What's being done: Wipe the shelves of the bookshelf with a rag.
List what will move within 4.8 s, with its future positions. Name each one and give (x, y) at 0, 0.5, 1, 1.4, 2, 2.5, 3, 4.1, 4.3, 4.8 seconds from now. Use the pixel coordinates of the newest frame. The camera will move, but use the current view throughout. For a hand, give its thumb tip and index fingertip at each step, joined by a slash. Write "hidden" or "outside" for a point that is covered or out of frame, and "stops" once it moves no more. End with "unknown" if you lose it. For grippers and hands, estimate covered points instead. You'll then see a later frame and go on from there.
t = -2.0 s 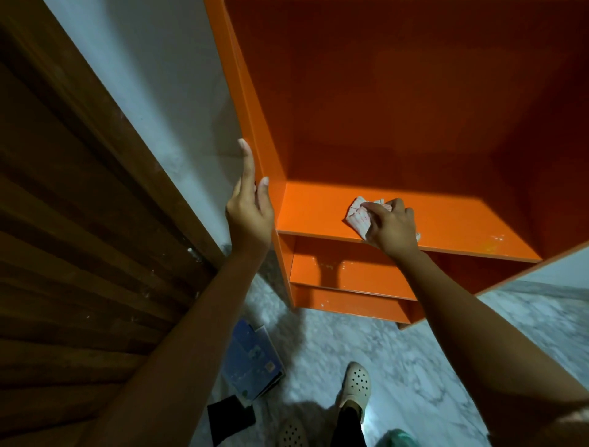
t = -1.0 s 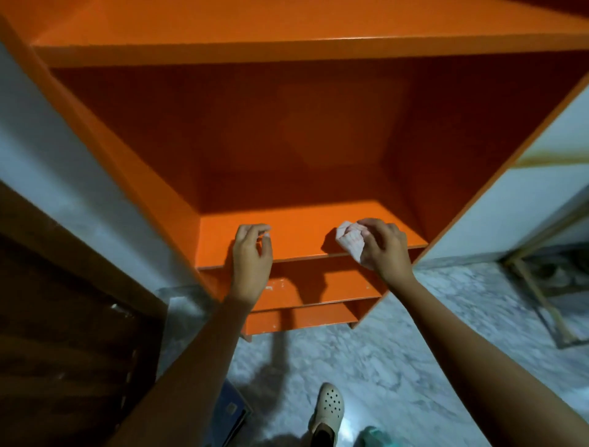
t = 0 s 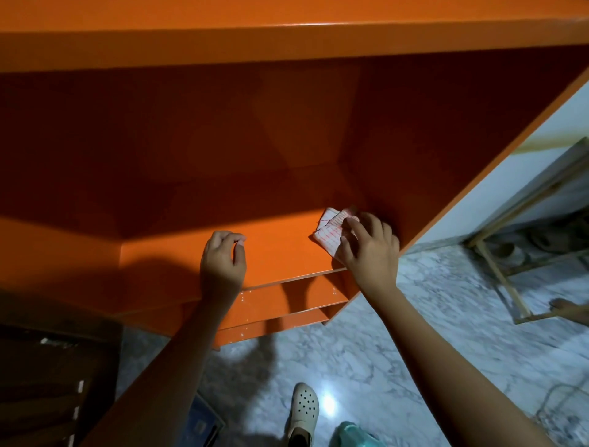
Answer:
pink and white rag: (331, 231) (332, 228) (330, 243) (279, 258) (192, 290) (211, 304) (306, 281) (352, 248) (326, 260) (198, 288)
left hand: (238, 243)/(242, 242) (235, 245)/(242, 243) (229, 263)/(230, 250) (195, 286)/(194, 272) (141, 317)/(149, 300) (148, 310)/(155, 298) (216, 276)/(218, 265) (262, 259)/(262, 243) (237, 273)/(238, 257) (96, 329)/(76, 313)
right hand: (346, 238)/(351, 224) (329, 235)/(338, 210) (333, 248)/(337, 237) (283, 266)/(286, 253) (197, 297)/(199, 282) (220, 313)/(210, 305) (315, 290)/(307, 279) (356, 257)/(353, 248) (332, 271)/(330, 260) (202, 298)/(192, 287)

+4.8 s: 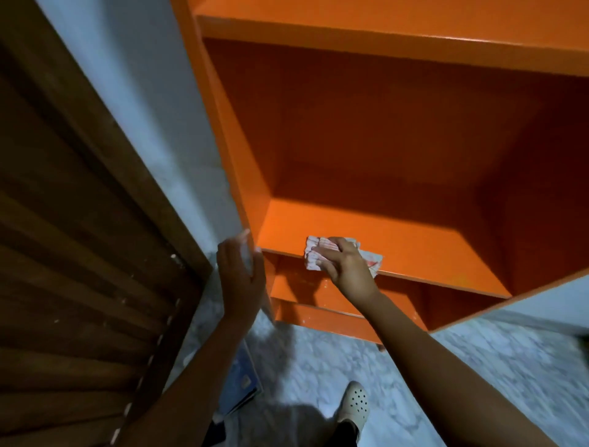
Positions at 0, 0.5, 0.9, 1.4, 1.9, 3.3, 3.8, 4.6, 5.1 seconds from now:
pink and white rag: (320, 252) (288, 267) (299, 293) (287, 281) (297, 284) (352, 292) (304, 292) (297, 259) (283, 283)
left hand: (257, 248)/(248, 231) (250, 240)/(235, 215) (260, 261)/(242, 238) (271, 276)/(255, 266) (270, 281)/(257, 273) (300, 297)/(301, 292) (286, 295)/(286, 291) (270, 291)/(264, 290) (269, 288)/(258, 282)
right hand: (321, 260)/(315, 250) (290, 275)/(281, 270) (301, 301)/(295, 296) (289, 278)/(285, 273) (299, 281)/(295, 278) (357, 294)/(359, 284) (308, 292)/(305, 286) (299, 258)/(296, 251) (285, 283)/(280, 280)

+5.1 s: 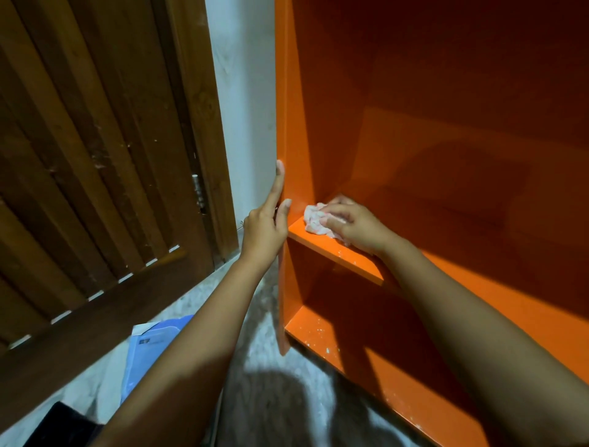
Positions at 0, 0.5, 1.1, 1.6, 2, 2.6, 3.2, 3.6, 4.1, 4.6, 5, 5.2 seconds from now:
pink and white rag: (318, 220) (370, 257) (296, 239) (334, 264) (388, 292) (477, 266) (468, 316) (558, 368) outside (574, 357) (567, 363) (561, 362)
left hand: (289, 198)/(273, 162) (286, 200)/(269, 162) (288, 199)/(274, 159) (288, 199)/(272, 161) (306, 229)/(280, 193) (359, 246)/(354, 240) (379, 257)/(377, 249) (426, 276)/(423, 266) (457, 282)/(457, 274) (455, 293)/(455, 282) stops
right hand: (320, 218)/(314, 214) (374, 252)/(365, 257) (295, 235)/(289, 232) (334, 267)/(329, 269) (392, 300)/(387, 299) (479, 258)/(463, 257) (475, 312)/(471, 328) (575, 360)/(562, 371) outside outside/(575, 327) outside/(586, 338) (579, 395)/(574, 336)

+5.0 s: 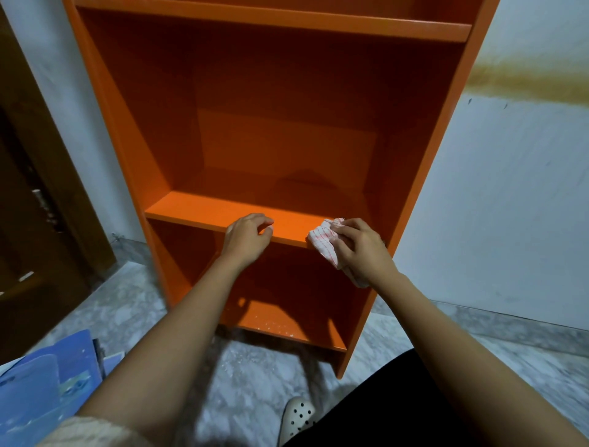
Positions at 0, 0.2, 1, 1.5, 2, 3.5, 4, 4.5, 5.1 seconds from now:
pink and white rag: (325, 241) (323, 242) (225, 227) (156, 218) (187, 284) (215, 298) (191, 298) (189, 318) (175, 319)
left hand: (270, 224)/(272, 218) (270, 223)/(272, 217) (155, 202)/(157, 200) (132, 199)/(123, 174) (146, 228)/(133, 203) (159, 254)/(138, 238) (159, 254)/(138, 240) (162, 253)/(142, 236) (159, 257)/(141, 239)
right hand: (334, 236)/(332, 225) (330, 254)/(328, 227) (236, 247)/(233, 222) (165, 229)/(162, 212) (198, 290)/(194, 278) (220, 299)/(223, 289) (193, 302)/(192, 299) (197, 318)/(190, 321) (175, 310)/(174, 317)

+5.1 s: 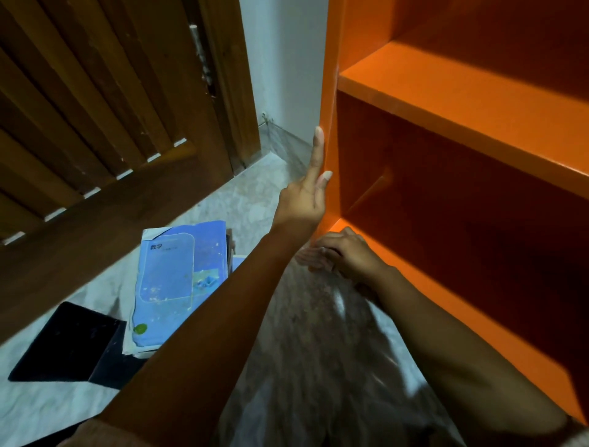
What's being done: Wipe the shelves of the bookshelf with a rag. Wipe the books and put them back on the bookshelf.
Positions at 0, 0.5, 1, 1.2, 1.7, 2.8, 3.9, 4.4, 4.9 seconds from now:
pink and white rag: (315, 258) (349, 289) (411, 338) (439, 359) (563, 402) (347, 280) (226, 302) (256, 282) (153, 33)
blue textbook: (179, 277) (179, 277) (179, 277) (179, 277) (179, 277) (179, 277) (187, 287) (193, 260) (120, 191)
left hand: (325, 171)/(308, 132) (329, 172)/(314, 128) (335, 191)/(316, 142) (360, 227)/(352, 190) (438, 323)/(429, 310) (298, 272)/(302, 270) (142, 265)/(133, 256) (152, 240)/(149, 210) outside
right hand: (318, 247)/(313, 253) (360, 278)/(344, 278) (428, 331)/(410, 323) (456, 353)/(438, 344) outside/(569, 397) (354, 293)/(349, 286) (224, 292)/(232, 277) (263, 268)/(261, 267) outside

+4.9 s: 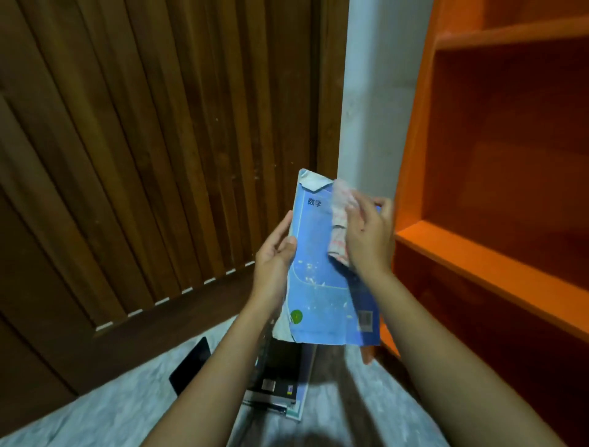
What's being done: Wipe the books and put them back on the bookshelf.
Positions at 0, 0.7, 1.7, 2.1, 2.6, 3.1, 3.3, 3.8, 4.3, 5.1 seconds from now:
pink and white rag: (341, 226) (356, 246) (307, 273) (329, 286) (346, 286) (360, 215) (391, 251) (370, 288) (370, 280) (328, 287)
blue textbook: (324, 267) (332, 241) (317, 215) (306, 213) (307, 214) (338, 248) (336, 247) (315, 258) (332, 266) (298, 225)
left hand: (299, 238)/(296, 214) (309, 215)/(304, 187) (292, 212)/(282, 187) (283, 206)/(272, 182) (279, 209)/(268, 183) (316, 224)/(314, 196) (309, 222)/(306, 193) (269, 236)/(265, 211) (273, 243)/(264, 218) (304, 224)/(289, 209)
right hand: (355, 206)/(354, 192) (369, 224)/(364, 212) (316, 271)/(304, 258) (332, 283)/(325, 267) (355, 280)/(349, 268) (379, 190)/(377, 178) (396, 237)/(392, 228) (357, 273)/(364, 252) (358, 269)/(371, 245) (329, 306)/(332, 265)

